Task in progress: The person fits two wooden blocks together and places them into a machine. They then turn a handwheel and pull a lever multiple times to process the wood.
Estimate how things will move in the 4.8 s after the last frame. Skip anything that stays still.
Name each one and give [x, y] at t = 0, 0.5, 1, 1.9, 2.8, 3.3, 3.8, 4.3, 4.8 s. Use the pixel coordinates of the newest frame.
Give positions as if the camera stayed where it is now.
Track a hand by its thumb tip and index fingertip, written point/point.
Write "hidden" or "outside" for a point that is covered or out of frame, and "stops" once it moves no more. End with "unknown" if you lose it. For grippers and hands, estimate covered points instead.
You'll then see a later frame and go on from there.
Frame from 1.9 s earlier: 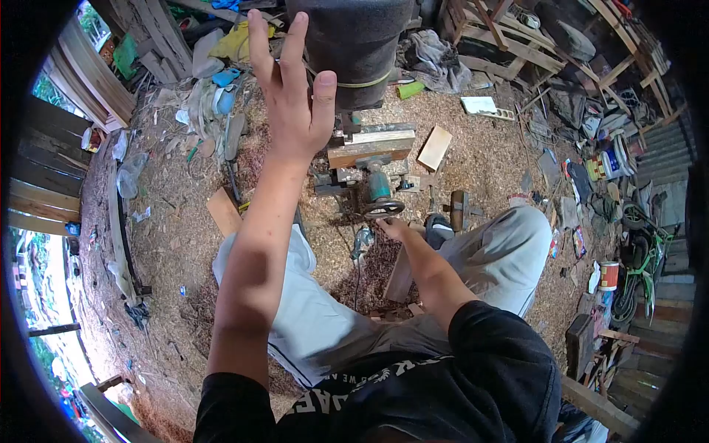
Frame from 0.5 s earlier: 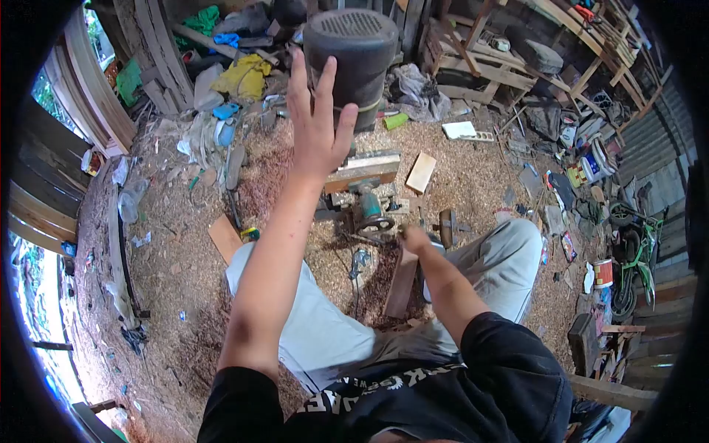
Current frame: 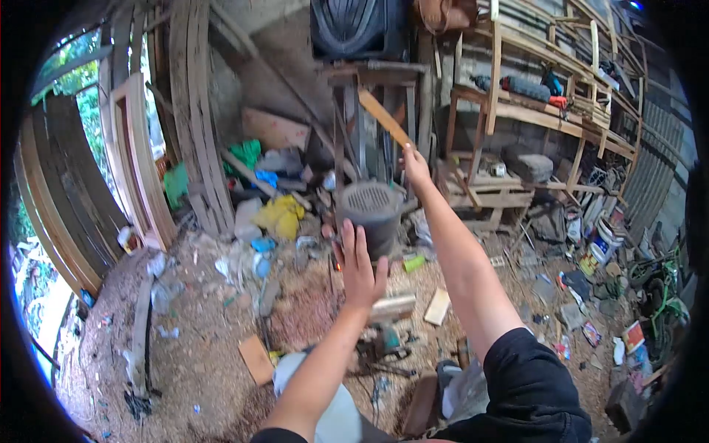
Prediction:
black machine feed lever: [403, 177] [390, 158] [403, 180] [418, 222] [421, 196] [419, 192] [421, 187] [421, 199] [422, 219]
dark grey mortiser motor head: [370, 219] [370, 219] [370, 219] [372, 232] [378, 215] [378, 211] [377, 204] [381, 207] [385, 222]
left hand: [382, 258]/[359, 227] [385, 256]/[361, 228] [388, 252]/[363, 227] [379, 261]/[366, 238] [371, 200]/[371, 211] [371, 203]/[371, 212] [373, 202]/[371, 210] [373, 200]/[370, 210] [366, 210]/[369, 216]
right hand: [406, 145]/[401, 154] [383, 124]/[377, 135] [396, 128]/[397, 142] [420, 160]/[414, 176] [424, 171]/[419, 188] [422, 180]/[418, 193] [418, 182]/[418, 194] [421, 196]/[420, 205] [431, 190]/[421, 200]

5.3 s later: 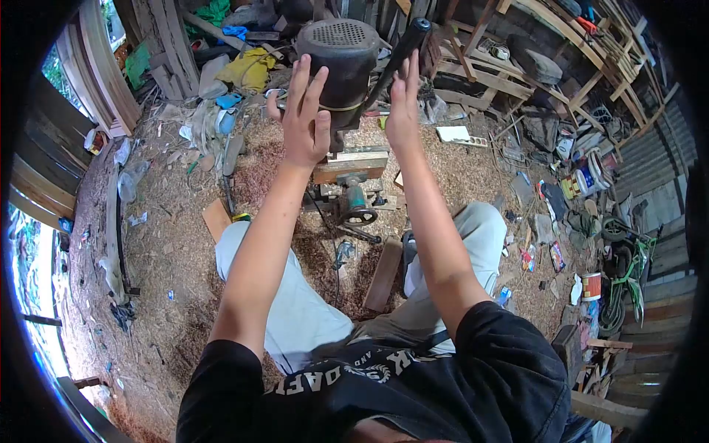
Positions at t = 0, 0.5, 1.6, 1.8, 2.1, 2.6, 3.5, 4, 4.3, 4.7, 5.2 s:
black machine feed lever: [393, 64] [381, 51] hidden hidden hidden hidden hidden hidden hidden outside outside
left hand: [327, 108]/[324, 67] [295, 111]/[287, 65] [300, 99]/[295, 59] [297, 103]/[289, 63] [279, 98]/[271, 60] [296, 101]/[288, 56] unknown
right hand: [397, 81]/[407, 55] [383, 48]/[377, 39] [389, 199]/[392, 199] [367, 228]/[375, 228] [361, 229]/[370, 235] [358, 230]/[372, 238] [366, 237]/[376, 234] [369, 230]/[375, 233] [368, 230]/[375, 234] [404, 163]/[409, 180] outside

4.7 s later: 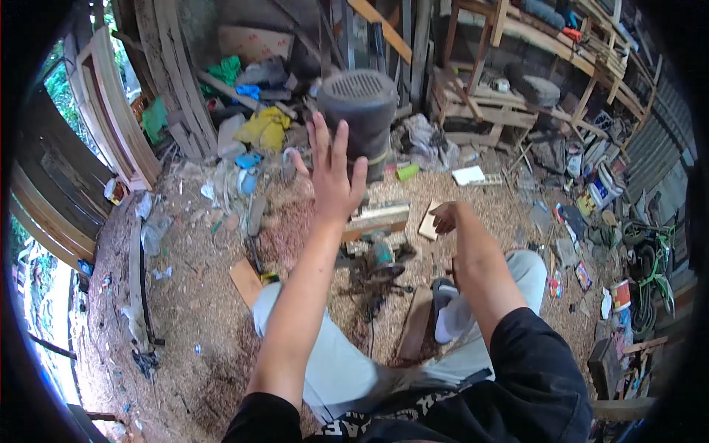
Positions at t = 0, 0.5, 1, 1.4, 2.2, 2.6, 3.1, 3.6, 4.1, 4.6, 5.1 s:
black machine feed lever: [380, 53] [394, 54] [382, 41] [394, 47] [439, 85] [438, 76] [436, 87] [427, 108] [412, 117] [398, 90] hidden
dark grey mortiser motor head: [358, 116] [358, 116] [358, 116] [358, 116] [362, 118] [365, 111] [368, 105] [368, 110] [359, 126] stops
left hand: [363, 158]/[344, 123] [347, 165]/[339, 131] [332, 173]/[320, 138] [315, 169]/[303, 137] [389, 143]/[350, 112] [392, 124]/[345, 89] [394, 130]/[354, 100] [367, 141]/[330, 113] [339, 161]/[315, 129] [304, 172]/[293, 139] [309, 162]/[299, 140]
right hand: [426, 214]/[433, 229] [403, 19]/[391, 33] [393, 12]/[379, 32] [382, 6]/[377, 13] [420, 42]/[416, 54] [420, 49]/[419, 73] [441, 89]/[433, 112] [437, 73]/[429, 95] [401, 158]/[410, 135] [422, 130]/[399, 129] [395, 280]/[402, 280]

